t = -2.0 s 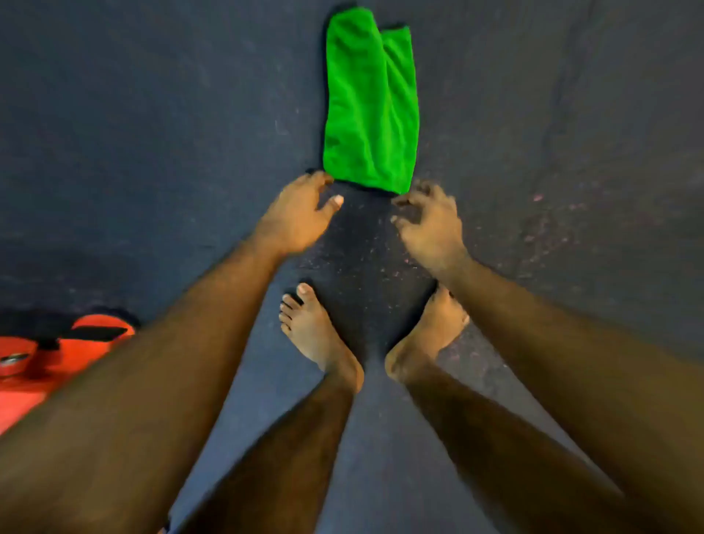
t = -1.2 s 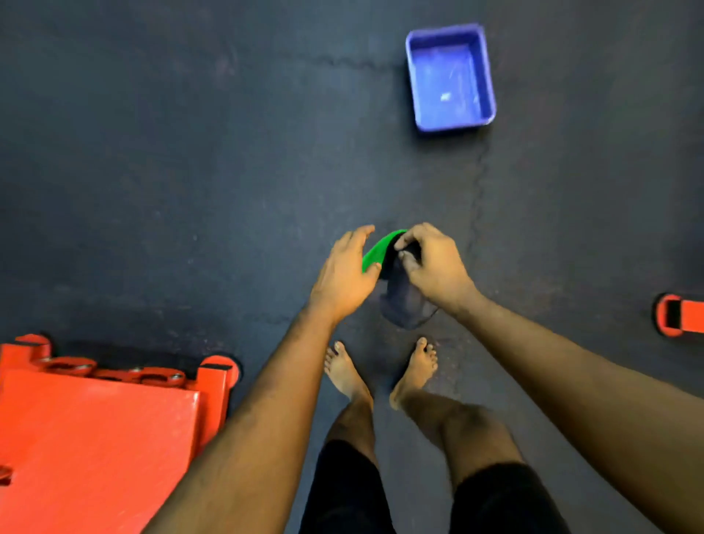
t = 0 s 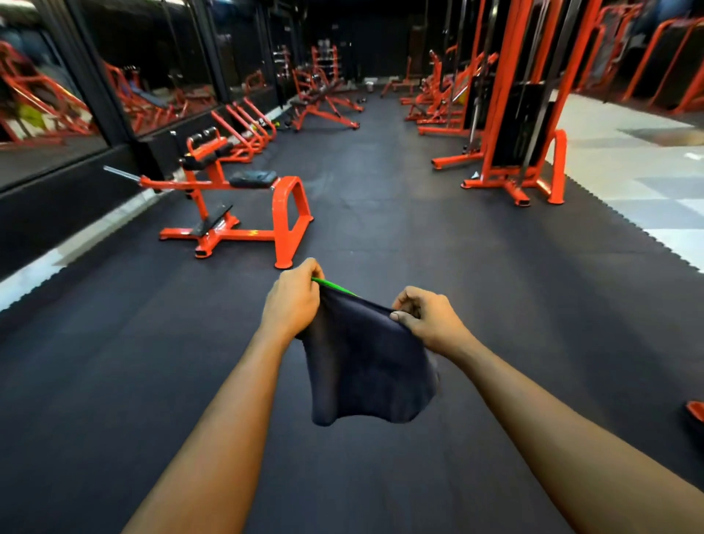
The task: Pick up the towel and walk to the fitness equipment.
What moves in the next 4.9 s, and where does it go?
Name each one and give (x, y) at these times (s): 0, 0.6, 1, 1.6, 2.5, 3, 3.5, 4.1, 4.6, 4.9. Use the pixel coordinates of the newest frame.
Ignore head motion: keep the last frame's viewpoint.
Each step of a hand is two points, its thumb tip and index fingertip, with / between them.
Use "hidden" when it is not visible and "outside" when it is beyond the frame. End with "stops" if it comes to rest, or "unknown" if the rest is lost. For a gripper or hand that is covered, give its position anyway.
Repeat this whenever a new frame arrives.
green and dark gray towel: (365, 358) (343, 338) (350, 363) (362, 356) (351, 359) (349, 335) (365, 339) (411, 349) (372, 301) (361, 322)
left hand: (306, 288)/(320, 284) (259, 266)/(254, 275) (312, 273)/(302, 275) (364, 276)/(365, 280) (362, 299)/(368, 293) (331, 285)/(342, 278) (296, 300)/(311, 297) (391, 290)/(381, 292) (343, 233)/(344, 236) (321, 238)/(318, 245)
right hand: (394, 316)/(396, 314) (445, 311)/(442, 317) (413, 306)/(409, 303) (384, 305)/(386, 301) (389, 352)/(391, 333) (395, 339)/(403, 335) (401, 296)/(416, 283) (403, 294)/(416, 280) (418, 318)/(428, 326) (417, 327)/(425, 328)

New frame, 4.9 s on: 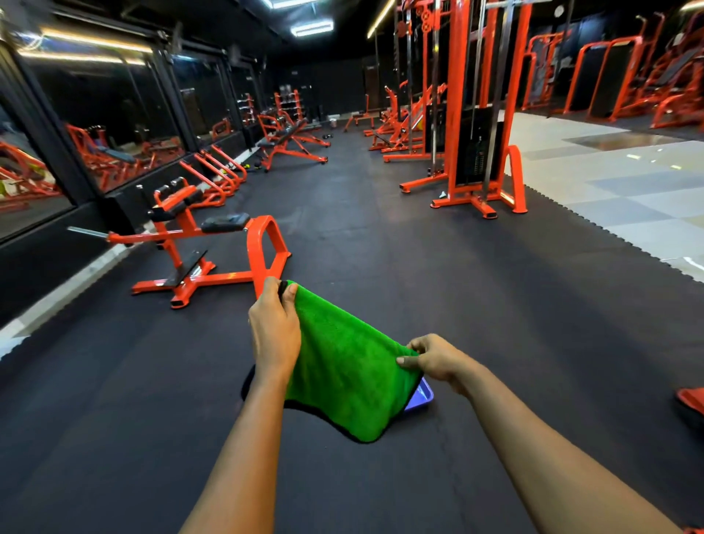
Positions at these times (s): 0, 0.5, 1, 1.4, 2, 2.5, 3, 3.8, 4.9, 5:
green and dark gray towel: (341, 363) (344, 331) (333, 327) (336, 362) (302, 383) (253, 374) (241, 334) (240, 244) (267, 195) (268, 193)
left hand: (286, 285)/(284, 292) (249, 289)/(252, 297) (235, 292)/(236, 300) (305, 296)/(300, 304) (267, 311)/(280, 329) (223, 342)/(225, 319) (227, 298)/(223, 305) (196, 231)/(196, 233) (236, 191)/(236, 191) (238, 188)/(238, 188)
right hand: (398, 362)/(405, 362) (430, 293)/(429, 305) (419, 283)/(421, 297) (349, 313)/(358, 302) (291, 330)/(294, 316) (268, 344)/(257, 328) (245, 316)/(248, 310) (236, 228)/(240, 227) (264, 187)/(265, 184) (264, 185)/(266, 181)

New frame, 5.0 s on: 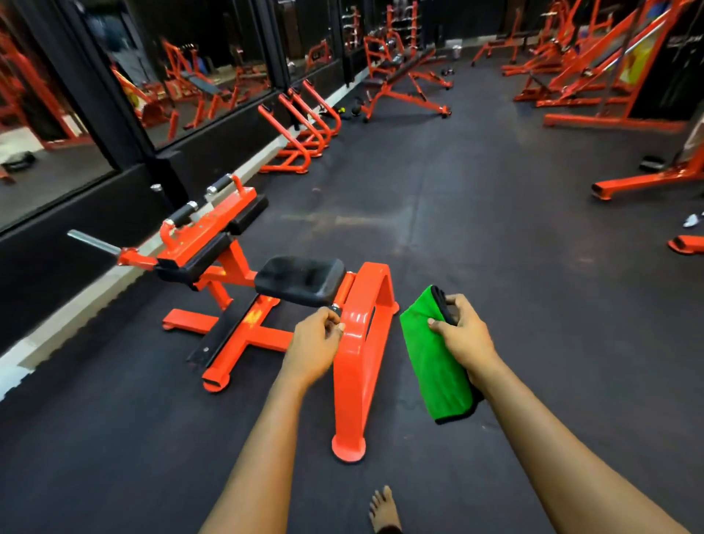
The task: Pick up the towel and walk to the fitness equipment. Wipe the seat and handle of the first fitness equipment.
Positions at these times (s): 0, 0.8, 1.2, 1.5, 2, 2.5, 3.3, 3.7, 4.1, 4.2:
green and dark gray towel: (438, 356) (397, 215) (366, 203) (345, 203) (329, 214) (333, 264) (335, 275) (335, 268) (328, 282) (325, 288)
left hand: (340, 319)/(340, 319) (344, 210)/(344, 212) (326, 211)/(328, 210) (313, 215)/(315, 215) (336, 240)/(336, 242) (364, 289)/(365, 302) (362, 295)/(363, 302) stops
right hand: (427, 315)/(434, 301) (387, 203)/(384, 193) (359, 196)/(350, 190) (339, 199)/(331, 194) (322, 213)/(314, 213) (353, 269)/(341, 278) (342, 290)/(336, 300) (347, 273)/(342, 281) (339, 288)/(338, 299) (335, 295)/(332, 306)

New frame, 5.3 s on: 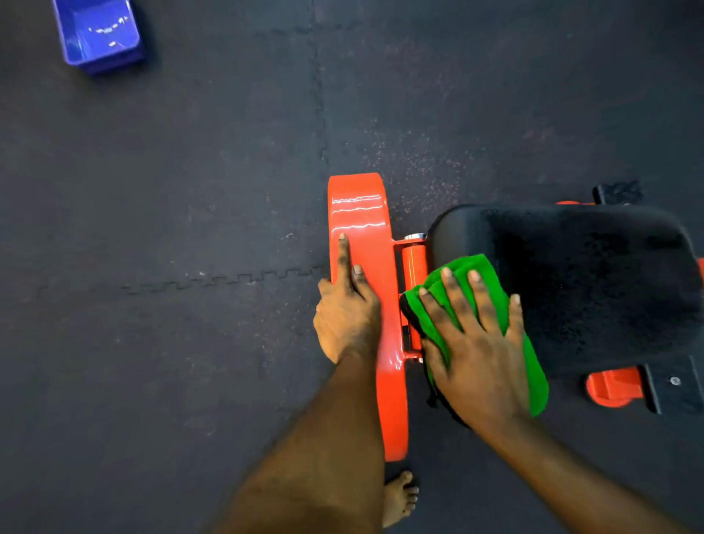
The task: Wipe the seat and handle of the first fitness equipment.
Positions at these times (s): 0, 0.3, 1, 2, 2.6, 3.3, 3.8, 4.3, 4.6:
green and dark gray towel: (476, 336) (466, 286) (480, 309) (479, 237) (486, 242) (494, 338) (510, 286) (519, 237) (504, 326)
right hand: (434, 341)/(431, 291) (424, 265)/(419, 223) (437, 300)/(439, 245) (456, 213)/(471, 185) (462, 226)/(480, 184) (444, 310)/(485, 265) (472, 272)/(494, 230) (490, 208)/(512, 181) (461, 319)/(488, 273)

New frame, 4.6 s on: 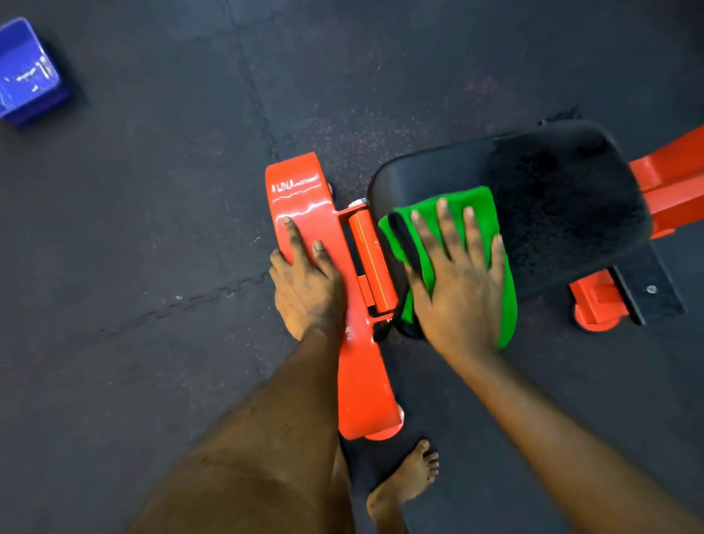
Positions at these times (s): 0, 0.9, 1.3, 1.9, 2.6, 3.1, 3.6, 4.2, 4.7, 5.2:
green and dark gray towel: (452, 264) (448, 266) (431, 180) (473, 315) (561, 265) (521, 278) (565, 267) (623, 230) (598, 218) (595, 186)
left hand: (315, 244)/(285, 222) (319, 243)/(286, 221) (319, 244)/(286, 223) (326, 233)/(328, 227) (405, 131)/(398, 151) (403, 136)/(401, 154) (402, 141)/(404, 164) (402, 146)/(406, 165) stops
right hand: (411, 269)/(425, 217) (408, 268)/(416, 211) (390, 171)/(398, 129) (433, 320)/(467, 270) (553, 219)/(589, 199) (515, 236)/(556, 213) (542, 233)/(587, 219) (633, 165)/(660, 157) (582, 183)/(643, 171) (573, 122)/(586, 118)

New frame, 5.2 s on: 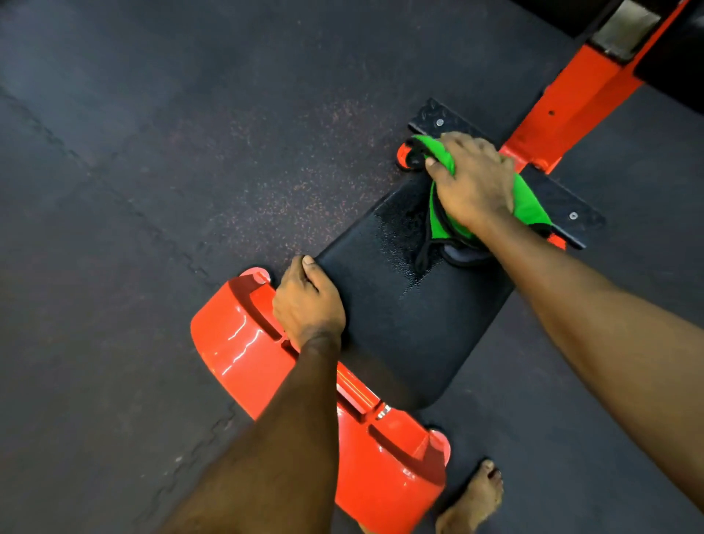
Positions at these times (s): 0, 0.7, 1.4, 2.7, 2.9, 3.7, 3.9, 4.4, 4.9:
green and dark gray towel: (480, 200) (475, 186) (477, 195) (461, 278) (490, 234) (493, 228) (496, 227) (488, 277) (466, 305)
left hand: (303, 262)/(314, 276) (300, 264)/(312, 284) (301, 263)/(313, 286) (297, 260)/(311, 275) (295, 261)/(312, 279) (327, 224)/(320, 239) (334, 223)/(325, 238) (339, 218)/(337, 237) (339, 219)/(340, 234)
right hand: (431, 162)/(439, 147) (429, 151)/(441, 136) (436, 164)/(444, 140) (423, 274)/(410, 234) (460, 215)/(469, 175) (459, 195)/(482, 163) (467, 197)/(494, 164) (467, 257)/(503, 229) (456, 273)/(495, 246)

